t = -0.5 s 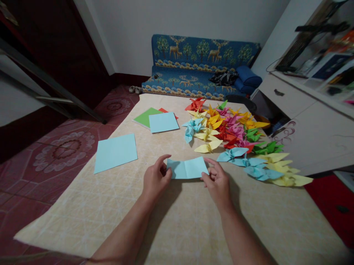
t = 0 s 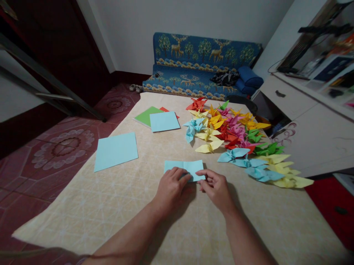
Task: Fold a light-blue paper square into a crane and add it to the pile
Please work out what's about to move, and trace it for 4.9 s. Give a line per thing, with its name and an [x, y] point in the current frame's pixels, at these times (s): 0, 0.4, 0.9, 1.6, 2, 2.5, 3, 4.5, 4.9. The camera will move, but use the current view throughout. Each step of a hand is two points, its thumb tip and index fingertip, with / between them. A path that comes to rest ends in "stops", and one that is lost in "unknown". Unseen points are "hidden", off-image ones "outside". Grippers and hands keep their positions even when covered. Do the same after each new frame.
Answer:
folded light-blue origami paper: [185, 170] [185, 170] [182, 177] [181, 177] stops
left hand: [190, 186]/[192, 178] [185, 181]/[191, 181] [179, 206]/[185, 192] [176, 204]/[184, 194] [176, 204]/[183, 195] [177, 203]/[183, 195] [180, 204]/[188, 189] [183, 210]/[186, 199] [182, 206]/[186, 197]
right hand: [200, 181]/[196, 174] [201, 176]/[196, 175] [195, 178]/[192, 180] [191, 173]/[192, 170] [190, 171]/[190, 169] [189, 170]/[190, 168] [190, 170]/[190, 169] [178, 224]/[188, 182] [183, 211]/[196, 176]

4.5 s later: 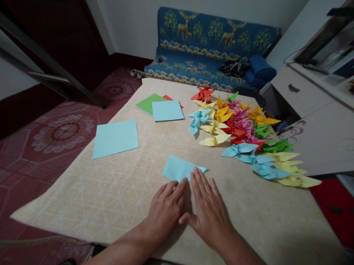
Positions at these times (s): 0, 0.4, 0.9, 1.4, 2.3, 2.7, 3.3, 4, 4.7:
folded light-blue origami paper: [183, 169] [181, 169] [183, 169] [189, 169] [187, 200] [189, 199] [186, 195] [188, 194] [191, 197]
left hand: [184, 201]/[187, 191] [184, 198]/[188, 189] [182, 193]/[187, 186] [174, 180]/[174, 170] [192, 184]/[186, 189] [181, 187]/[185, 185] [175, 200]/[183, 195] [185, 186]/[183, 189] [184, 194]/[187, 192]
right hand: [179, 215]/[191, 174] [185, 203]/[200, 169] [201, 170]/[204, 164] [200, 177]/[206, 181] [209, 196]/[196, 198] [204, 206]/[196, 202] [207, 203]/[197, 204] [215, 192]/[199, 181] [210, 210]/[199, 208]

